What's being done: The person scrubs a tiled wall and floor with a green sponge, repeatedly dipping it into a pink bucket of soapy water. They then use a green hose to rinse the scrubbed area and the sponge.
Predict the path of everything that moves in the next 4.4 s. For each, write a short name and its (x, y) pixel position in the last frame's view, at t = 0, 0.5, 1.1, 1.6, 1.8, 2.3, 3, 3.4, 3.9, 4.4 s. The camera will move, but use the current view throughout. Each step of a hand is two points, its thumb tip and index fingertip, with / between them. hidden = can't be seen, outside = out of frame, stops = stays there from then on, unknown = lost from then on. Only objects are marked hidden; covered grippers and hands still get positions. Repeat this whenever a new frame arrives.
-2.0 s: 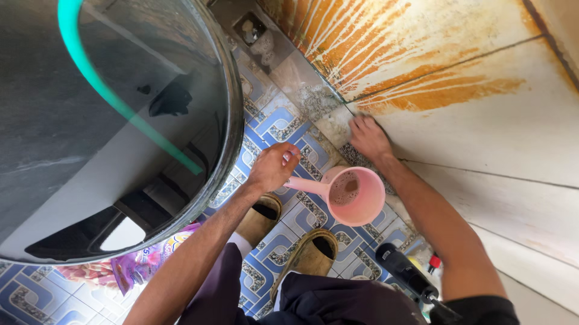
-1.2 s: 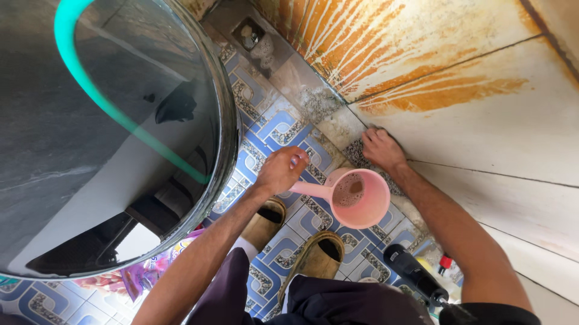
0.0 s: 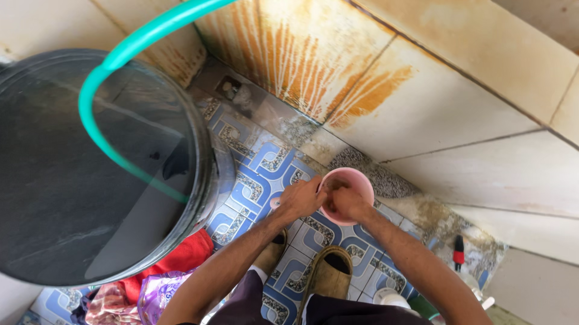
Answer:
pink plastic dipper bucket: (346, 195) (312, 151) stops
green scrubbing sponge: (339, 159) (336, 50) hidden hidden hidden outside outside outside outside outside
left hand: (324, 191)/(318, 186) (308, 144)/(301, 134) (333, 36)/(317, 2) (280, 9)/outside (252, 2)/outside (346, 20)/outside outside outside (376, 4)/outside outside
right hand: (332, 215)/(325, 207) (351, 64)/(339, 49) (334, 12)/outside outside outside outside outside outside (392, 7)/outside outside

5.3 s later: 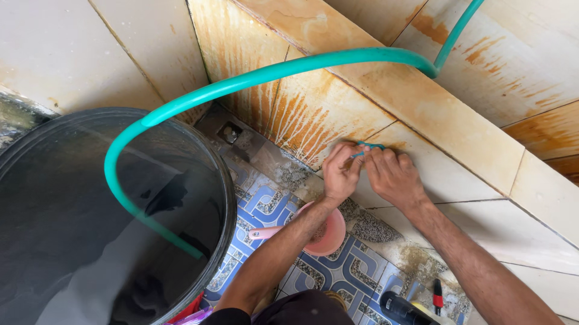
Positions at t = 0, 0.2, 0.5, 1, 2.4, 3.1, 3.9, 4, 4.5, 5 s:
green scrubbing sponge: (367, 148) (357, 147) (326, 141) (462, 157) (384, 167) (328, 179) (320, 178) (317, 181) (344, 178) (330, 199)
left hand: (363, 153)/(363, 149) (356, 150)/(356, 147) (327, 147)/(324, 144) (454, 165)/(461, 157) (376, 173)/(377, 167) (331, 179)/(331, 179) (320, 179)/(317, 179) (318, 181)/(313, 181) (341, 180)/(337, 178) (323, 197)/(321, 193)
right hand: (374, 162)/(371, 148) (363, 160)/(363, 145) (334, 155)/(336, 144) (464, 177)/(467, 163) (385, 183)/(385, 171) (338, 192)/(339, 182) (326, 189)/(327, 179) (323, 193)/(324, 185) (351, 190)/(349, 177) (359, 226)/(358, 221)

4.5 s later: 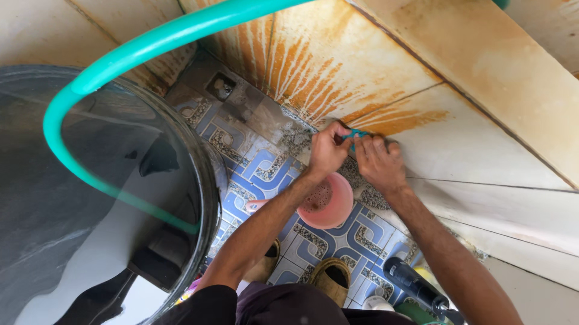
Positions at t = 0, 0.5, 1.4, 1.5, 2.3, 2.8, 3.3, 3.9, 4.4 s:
pink plastic dipper bucket: (326, 200) (326, 200) (359, 217) (361, 219) (308, 199) stops
green scrubbing sponge: (355, 135) (338, 155) hidden hidden (296, 113) (308, 120) (292, 116) (297, 125) (299, 126)
left hand: (350, 137)/(346, 135) (330, 152)/(328, 147) (347, 214)/(347, 210) (354, 216)/(358, 210) (298, 114)/(291, 114) (311, 121)/(305, 118) (292, 116)/(288, 117) (304, 123)/(301, 128) (301, 123)/(297, 125)
right hand: (361, 151)/(360, 136) (368, 191)/(367, 185) (383, 215)/(378, 208) (384, 215)/(380, 208) (322, 146)/(318, 141) (323, 148)/(323, 145) (318, 151)/(315, 147) (326, 155)/(324, 153) (328, 156)/(324, 152)

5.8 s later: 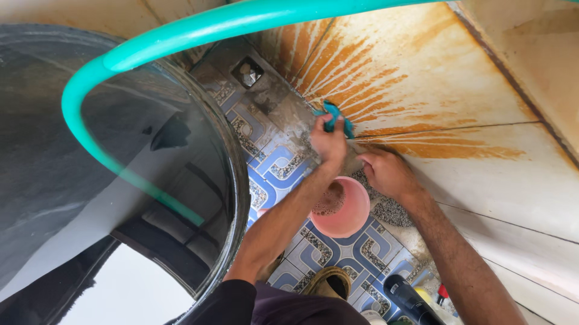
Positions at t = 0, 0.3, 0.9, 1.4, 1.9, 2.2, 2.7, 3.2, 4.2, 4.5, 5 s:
green scrubbing sponge: (336, 119) (306, 95) (311, 101) (318, 100) (292, 79) (333, 84) (320, 97) (318, 104) (332, 111) (313, 103) (293, 86)
left hand: (340, 117)/(333, 118) (308, 95)/(304, 96) (317, 98)/(309, 100) (322, 95)/(317, 97) (302, 70)/(291, 73) (366, 106)/(337, 86) (331, 83)/(316, 86) (321, 88)/(324, 91) (346, 105)/(335, 107) (322, 90)/(315, 94) (305, 77)/(296, 82)
right hand: (365, 165)/(358, 157) (368, 165)/(362, 158) (361, 153)/(354, 146) (362, 153)/(355, 146) (363, 159)/(354, 151) (356, 165)/(357, 153) (359, 163)/(354, 157) (364, 163)/(355, 156) (378, 178)/(370, 169) (381, 180)/(372, 172) (374, 184)/(365, 175)

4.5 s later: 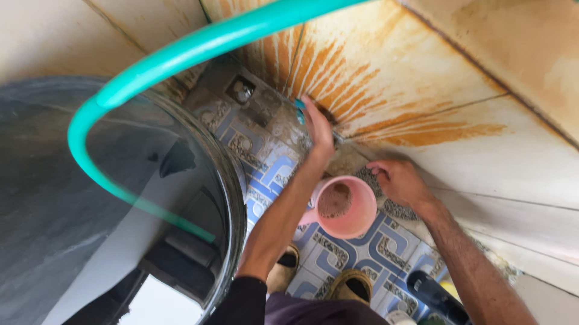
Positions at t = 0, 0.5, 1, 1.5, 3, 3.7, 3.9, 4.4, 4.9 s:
pink plastic dipper bucket: (346, 207) (346, 207) (346, 207) (346, 207) (346, 207) (346, 207) (353, 221) (351, 215) (306, 189)
green scrubbing sponge: (300, 111) (279, 100) (286, 110) (323, 140) (337, 150) (366, 220) (347, 228) (330, 208) (309, 183)
left hand: (304, 98)/(302, 103) (287, 89)/(283, 95) (295, 104)/(292, 103) (323, 142)/(317, 136) (342, 157)/(334, 150) (353, 220)/(341, 195) (341, 231)/(327, 210) (333, 230)/(332, 197) (279, 195)/(273, 174)
right hand: (378, 171)/(369, 165) (373, 176)/(363, 169) (381, 183)/(370, 174) (381, 188)/(369, 179) (387, 196)/(379, 189) (369, 235)/(362, 221) (352, 234)/(340, 219) (338, 224)/(332, 210) (316, 186)/(308, 180)

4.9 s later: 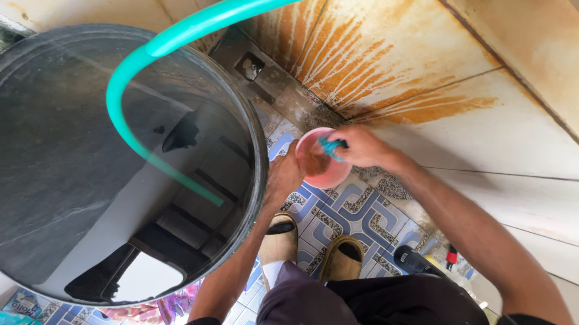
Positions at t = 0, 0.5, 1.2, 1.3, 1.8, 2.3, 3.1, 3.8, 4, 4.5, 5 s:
green scrubbing sponge: (331, 147) (336, 111) (345, 97) (337, 84) (320, 85) (313, 81) (322, 84) (332, 87) (332, 84) (316, 66) (306, 76)
left hand: (302, 158)/(296, 138) (285, 166)/(275, 145) (295, 149)/(281, 132) (295, 147)/(281, 131) (298, 152)/(289, 133) (296, 153)/(286, 136) (298, 145)/(285, 131) (303, 140)/(288, 126) (306, 140)/(291, 126) (307, 135)/(295, 121) (305, 134)/(294, 121)
right hand: (338, 150)/(330, 145) (353, 127)/(344, 112) (358, 112)/(354, 103) (349, 99)/(344, 93) (338, 100)/(337, 94) (330, 100)/(329, 91) (361, 102)/(352, 98) (352, 95)/(349, 89) (353, 85)/(348, 81) (334, 79)/(329, 71) (329, 90)/(326, 82)

